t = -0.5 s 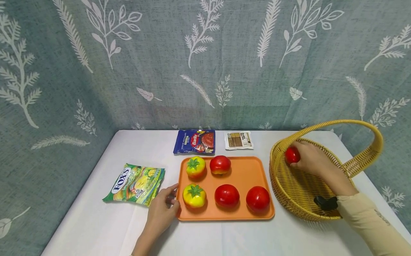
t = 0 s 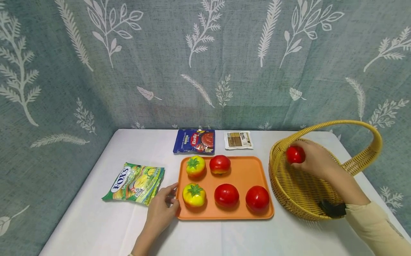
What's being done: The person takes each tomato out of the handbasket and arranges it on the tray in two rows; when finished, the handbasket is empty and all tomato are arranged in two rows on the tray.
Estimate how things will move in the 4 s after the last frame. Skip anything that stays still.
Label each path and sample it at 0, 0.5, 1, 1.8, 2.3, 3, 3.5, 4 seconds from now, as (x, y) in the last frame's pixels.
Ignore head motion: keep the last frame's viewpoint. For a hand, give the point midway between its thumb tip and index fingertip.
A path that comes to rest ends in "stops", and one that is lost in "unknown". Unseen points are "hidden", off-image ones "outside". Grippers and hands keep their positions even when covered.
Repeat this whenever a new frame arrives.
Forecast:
red tomato: (296, 154) (299, 156) (301, 158) (300, 168) (284, 172) (257, 170) (249, 166) (243, 165)
right hand: (286, 154) (288, 155) (292, 157) (289, 169) (275, 174) (248, 171) (238, 166) (233, 164)

